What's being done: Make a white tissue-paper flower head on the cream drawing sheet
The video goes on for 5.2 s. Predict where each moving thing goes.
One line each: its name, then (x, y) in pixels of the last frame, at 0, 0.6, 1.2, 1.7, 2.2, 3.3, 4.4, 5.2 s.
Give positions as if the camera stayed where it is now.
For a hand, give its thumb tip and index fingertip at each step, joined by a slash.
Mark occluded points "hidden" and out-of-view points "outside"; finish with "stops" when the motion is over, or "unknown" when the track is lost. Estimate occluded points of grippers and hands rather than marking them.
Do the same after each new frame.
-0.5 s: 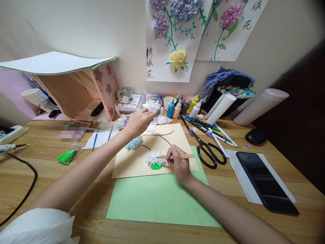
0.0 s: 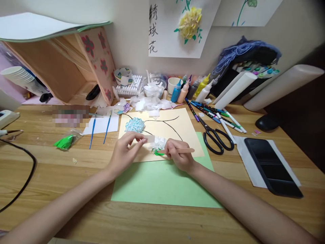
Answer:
pointed wooden craft stick: (177, 151) (176, 149) (177, 157) (175, 156) (174, 154) (173, 149) (191, 137) (189, 127)
small white tissue-paper square: (149, 139) (156, 152) (156, 152) (155, 152) (155, 151) (155, 150) hidden hidden
left hand: (145, 139)/(145, 141) (153, 153)/(153, 155) (152, 149)/(152, 150) (151, 149)/(152, 150) (151, 150)/(151, 151) (152, 148)/(151, 150) (144, 142)/(144, 146) (160, 163)/(167, 141)
right hand: (168, 143)/(167, 155) (165, 141)/(165, 153) (167, 148)/(167, 160) (165, 148)/(165, 159) (162, 145)/(164, 156) (163, 141)/(163, 152) (189, 126)/(181, 140) (193, 114)/(185, 129)

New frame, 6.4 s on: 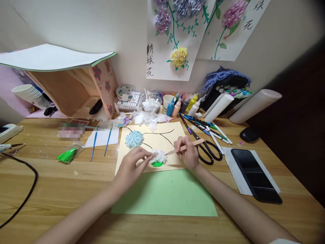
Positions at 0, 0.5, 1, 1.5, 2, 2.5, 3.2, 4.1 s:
pointed wooden craft stick: (185, 147) (174, 163) (171, 161) (171, 167) (171, 165) (170, 160) (170, 165) (171, 163)
small white tissue-paper square: (154, 157) (155, 168) (154, 164) (154, 163) (153, 163) (154, 161) stops
left hand: (151, 155)/(154, 156) (152, 169)/(155, 170) (151, 165)/(153, 166) (149, 162)/(150, 163) (149, 161)/(150, 162) stops
right hand: (185, 137)/(178, 152) (167, 158)/(164, 167) (164, 157)/(163, 165) (163, 163)/(161, 170) (162, 161)/(161, 169) (162, 155)/(161, 164) (162, 158)/(161, 168) (164, 157)/(162, 167)

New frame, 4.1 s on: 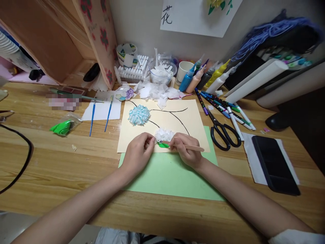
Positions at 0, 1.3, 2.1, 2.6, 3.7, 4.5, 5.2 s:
pointed wooden craft stick: (183, 146) (193, 138) (192, 140) (185, 141) (192, 143) (189, 145) (193, 142)
small white tissue-paper square: hidden (161, 104) (164, 127) (163, 148) (168, 144) stops
left hand: (155, 139)/(155, 142) (157, 101)/(156, 104) (160, 129)/(156, 130) (157, 147)/(153, 148) (162, 144)/(161, 142) (160, 138)/(156, 142) (156, 138)/(152, 149)
right hand: (175, 139)/(171, 149) (191, 127)/(181, 140) (187, 130)/(180, 144) (175, 135)/(171, 144) (186, 135)/(177, 147) (180, 137)/(175, 147) (185, 133)/(178, 146)

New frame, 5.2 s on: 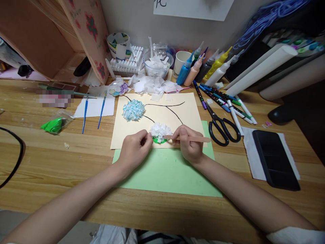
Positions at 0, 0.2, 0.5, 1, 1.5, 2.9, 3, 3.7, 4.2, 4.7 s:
pointed wooden craft stick: (188, 138) (185, 138) (183, 136) (188, 137) (184, 135) (187, 138) (187, 138) (183, 132) (184, 133) (188, 132)
left hand: (150, 135)/(145, 146) (150, 135)/(145, 146) (150, 135)/(145, 147) (151, 135)/(145, 146) (151, 135)/(145, 146) (156, 139)/(155, 140) (156, 139)/(154, 140) (154, 135)/(152, 138) (155, 139)/(153, 149) (154, 138)/(154, 147)
right hand: (179, 129)/(172, 142) (176, 129)/(171, 142) (175, 128)/(169, 139) (180, 127)/(174, 141) (176, 128)/(170, 139) (180, 128)/(172, 142) (179, 129)/(172, 142) (174, 124)/(170, 137) (175, 124)/(171, 137) (184, 120)/(176, 135)

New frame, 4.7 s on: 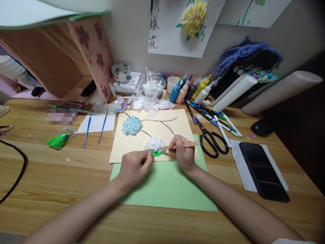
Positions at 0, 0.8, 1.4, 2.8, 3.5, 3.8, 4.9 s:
pointed wooden craft stick: (180, 146) (183, 138) (184, 139) (183, 139) (182, 139) (190, 135) (175, 151)
left hand: (150, 152)/(150, 161) (147, 114)/(147, 114) (148, 114)/(146, 114) (168, 110)/(177, 109) unknown
right hand: (176, 135)/(170, 148) (182, 127)/(177, 141) (182, 127)/(177, 141) (183, 128)/(176, 142) (181, 128)/(175, 141) (182, 127)/(176, 141) (168, 143)/(164, 156)

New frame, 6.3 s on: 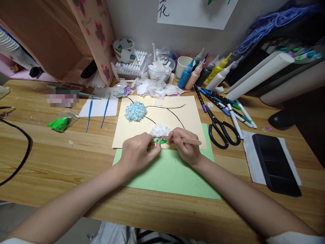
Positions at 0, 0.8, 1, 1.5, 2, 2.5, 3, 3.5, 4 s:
pointed wooden craft stick: (182, 140) (181, 140) (181, 139) (182, 136) (190, 135) (195, 135) (196, 133) (196, 124) (192, 128)
small white tissue-paper square: hidden hidden hidden hidden hidden hidden hidden (159, 101) (168, 115)
left hand: (158, 142)/(151, 147) (156, 144)/(150, 152) (155, 144)/(150, 152) (154, 145)/(149, 153) (155, 104)/(151, 101) (154, 96)/(153, 98) (151, 101)/(149, 102) (154, 98)/(153, 102) (165, 111)/(161, 116)
right hand: (173, 132)/(169, 144) (171, 132)/(168, 143) (172, 131)/(169, 142) (175, 129)/(170, 140) (188, 123)/(178, 138) (195, 124)/(183, 138) (195, 122)/(183, 136) (199, 114)/(186, 125) (189, 119)/(180, 131)

